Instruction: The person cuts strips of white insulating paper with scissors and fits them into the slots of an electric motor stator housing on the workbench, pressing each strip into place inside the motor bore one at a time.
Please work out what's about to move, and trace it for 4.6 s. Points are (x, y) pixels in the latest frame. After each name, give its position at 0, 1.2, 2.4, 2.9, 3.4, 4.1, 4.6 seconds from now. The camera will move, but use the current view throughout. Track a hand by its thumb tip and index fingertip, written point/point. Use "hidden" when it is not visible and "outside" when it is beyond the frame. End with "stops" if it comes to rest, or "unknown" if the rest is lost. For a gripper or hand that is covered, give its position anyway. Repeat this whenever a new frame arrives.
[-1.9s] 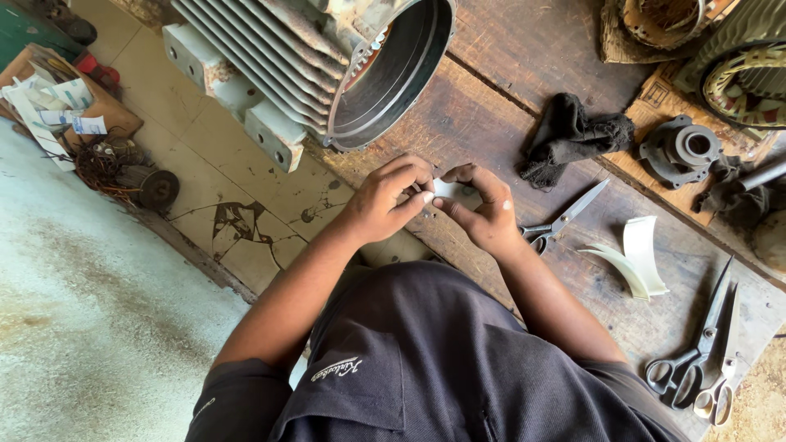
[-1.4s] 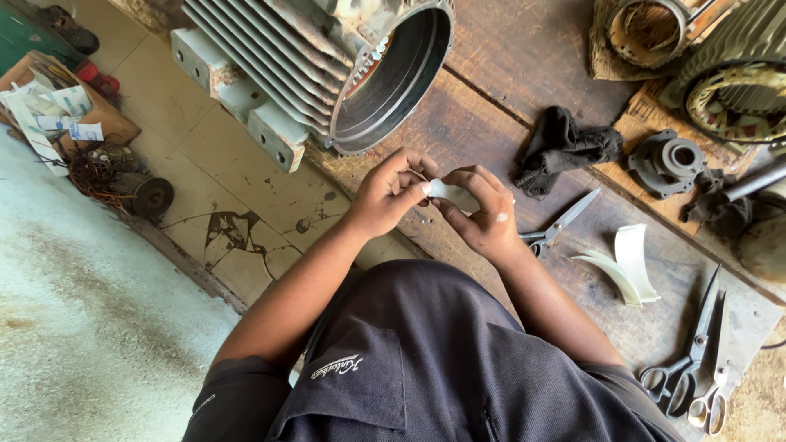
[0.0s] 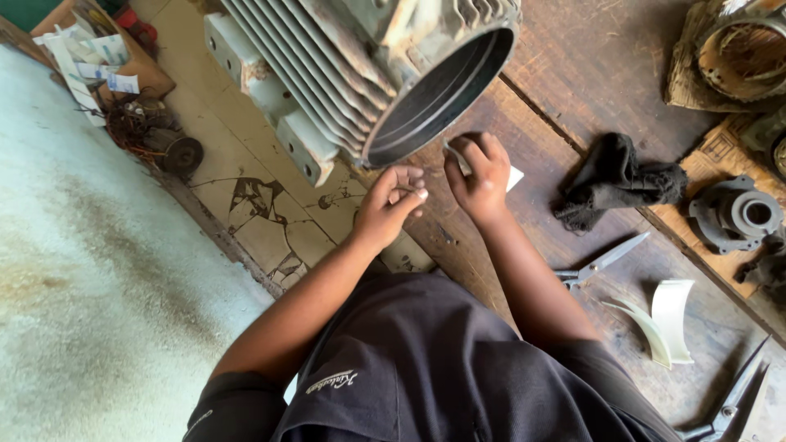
white insulating paper strip: (501, 172) (469, 122) hidden hidden hidden hidden hidden
left hand: (424, 192)/(421, 176) (438, 186)/(435, 164) (445, 188)/(438, 171) (444, 183)/(438, 165) (442, 187)/(436, 170) (460, 188)/(450, 172) (459, 187)/(448, 173)
right hand: (448, 153)/(451, 144) (418, 75)/(424, 68) (416, 94)/(413, 78) (440, 109)/(443, 92) (441, 92)/(442, 84) (428, 81)/(436, 71) (433, 72)/(434, 72)

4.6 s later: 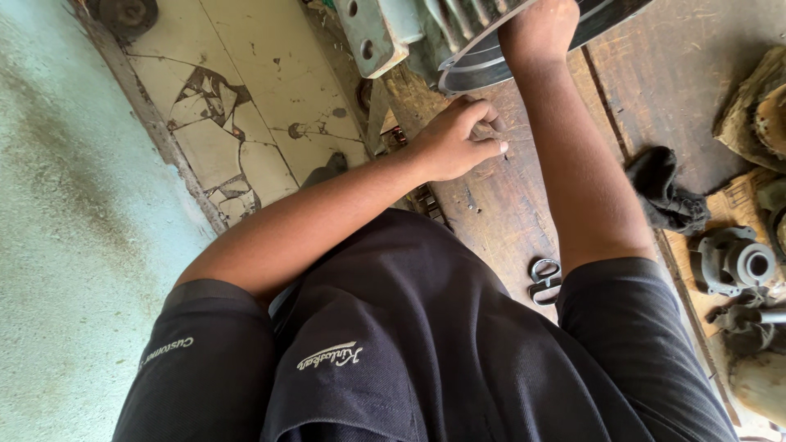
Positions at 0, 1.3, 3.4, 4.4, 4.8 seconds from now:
left hand: (504, 147)/(494, 127) (512, 149)/(501, 133) (498, 154)/(488, 139) outside outside
right hand: (515, 4)/(516, 4) (529, 13)/(536, 10) outside outside outside

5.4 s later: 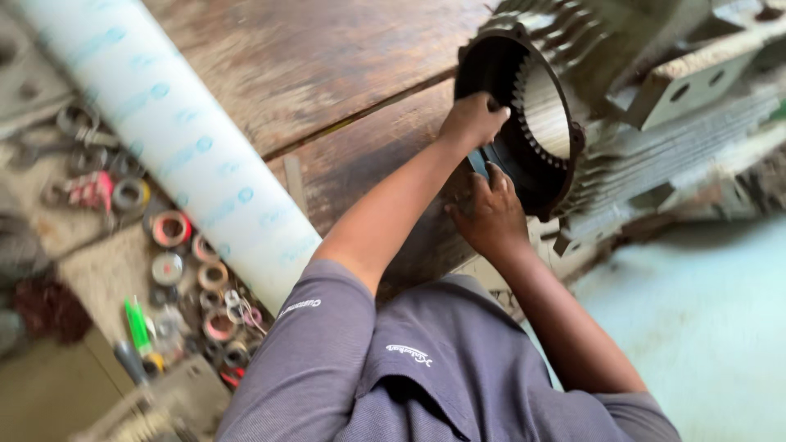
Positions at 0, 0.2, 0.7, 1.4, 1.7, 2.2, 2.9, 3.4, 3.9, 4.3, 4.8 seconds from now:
left hand: (509, 110)/(494, 112) (529, 105)/(508, 101) (524, 115)/(521, 124) (506, 107)/(504, 133) (508, 119)/(505, 136) (509, 121)/(504, 138) (516, 89)/(514, 118) (521, 89)/(523, 113) (520, 89)/(522, 108) (508, 231)/(501, 229) (680, 243)/(669, 236)
right hand: (449, 209)/(473, 173) (448, 218)/(473, 188) (449, 222)/(471, 193) (442, 226)/(458, 197) (440, 226)/(458, 198) (441, 225)/(458, 199) (448, 245)/(457, 214) (470, 271)/(476, 243) (481, 288)/(484, 263) (556, 279)/(563, 262) (684, 252)/(703, 235)

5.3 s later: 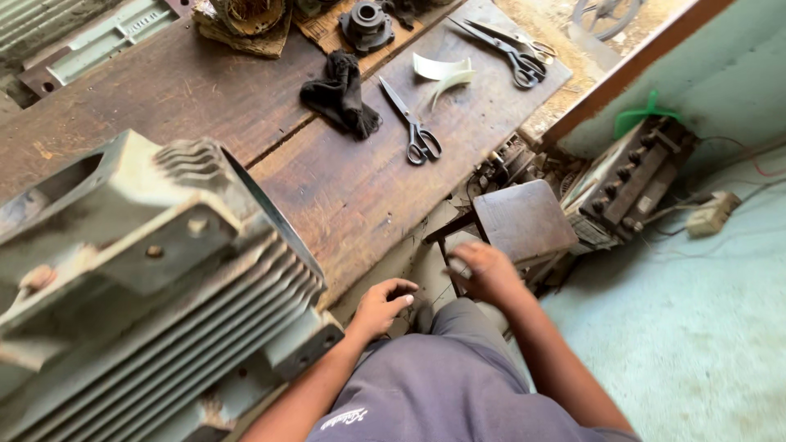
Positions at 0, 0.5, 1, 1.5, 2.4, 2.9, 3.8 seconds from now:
white insulating paper strip: hidden hidden hidden (416, 237) (390, 289) (402, 243) (363, 186)
left hand: (410, 297)/(414, 288) (394, 256)/(399, 261) (408, 240)/(410, 245) (397, 246)/(400, 245) (387, 294)/(385, 292) (386, 251)/(383, 249) (355, 203)/(350, 203)
right hand: (445, 275)/(449, 258) (452, 110)/(442, 97) (445, 105)/(443, 103) (438, 234)/(429, 222) (417, 310)/(392, 290) (412, 258)/(392, 241) (375, 191)/(354, 176)

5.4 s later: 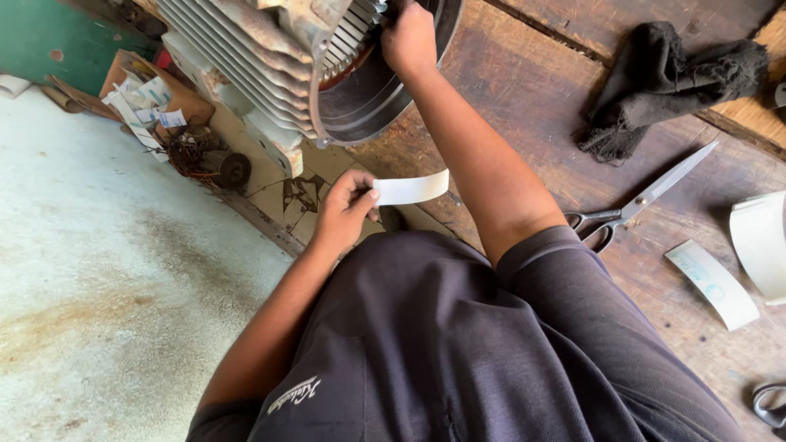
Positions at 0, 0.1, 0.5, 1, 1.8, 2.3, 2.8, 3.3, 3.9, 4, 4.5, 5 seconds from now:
white insulating paper strip: (411, 189) (414, 187) (418, 185) (408, 199) (254, 111) (125, 38) outside (295, 38) (281, 31) (282, 30) outside (168, 60)
left hand: (376, 193)/(373, 186) (381, 188)/(379, 182) (385, 185)/(384, 180) (380, 202)/(379, 195) (210, 141)/(208, 132) (138, 23)/(144, 19) outside (379, 34)/(387, 51) (387, 53)/(378, 65) (385, 58)/(379, 65) (334, 11)/(334, 33) (163, 46)/(177, 47)

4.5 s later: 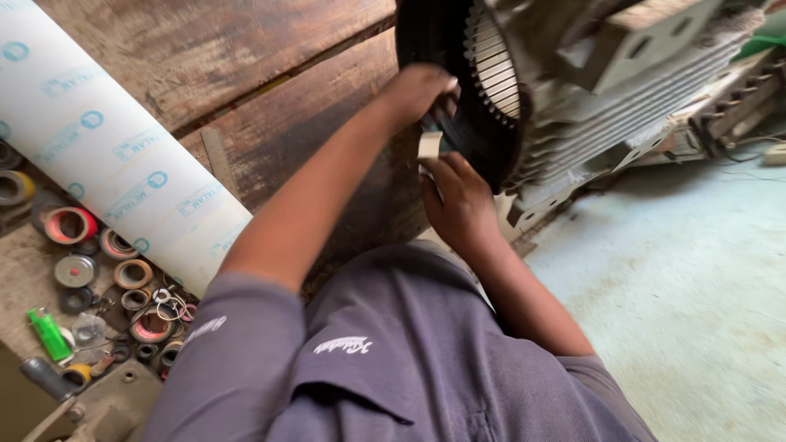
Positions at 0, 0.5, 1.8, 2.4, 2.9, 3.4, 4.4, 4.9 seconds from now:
white insulating paper strip: (429, 147) (519, 223) (725, 61) (732, 8) (661, 71) (691, 121) (632, 142) (652, 95)
left hand: (459, 76)/(463, 92) (509, 221)/(506, 210) (701, 71)/(707, 60) (674, 74)/(674, 68) (633, 120)/(628, 113) (675, 126)/(669, 119) (598, 146)/(597, 140) (610, 101)/(612, 93)
right hand: (426, 179)/(423, 160) (536, 234)/(537, 228) (719, 73)/(740, 41) (713, 64)/(728, 30) (689, 52)/(674, 38) (697, 125)/(691, 113) (653, 156)/(659, 132) (677, 111)/(690, 80)

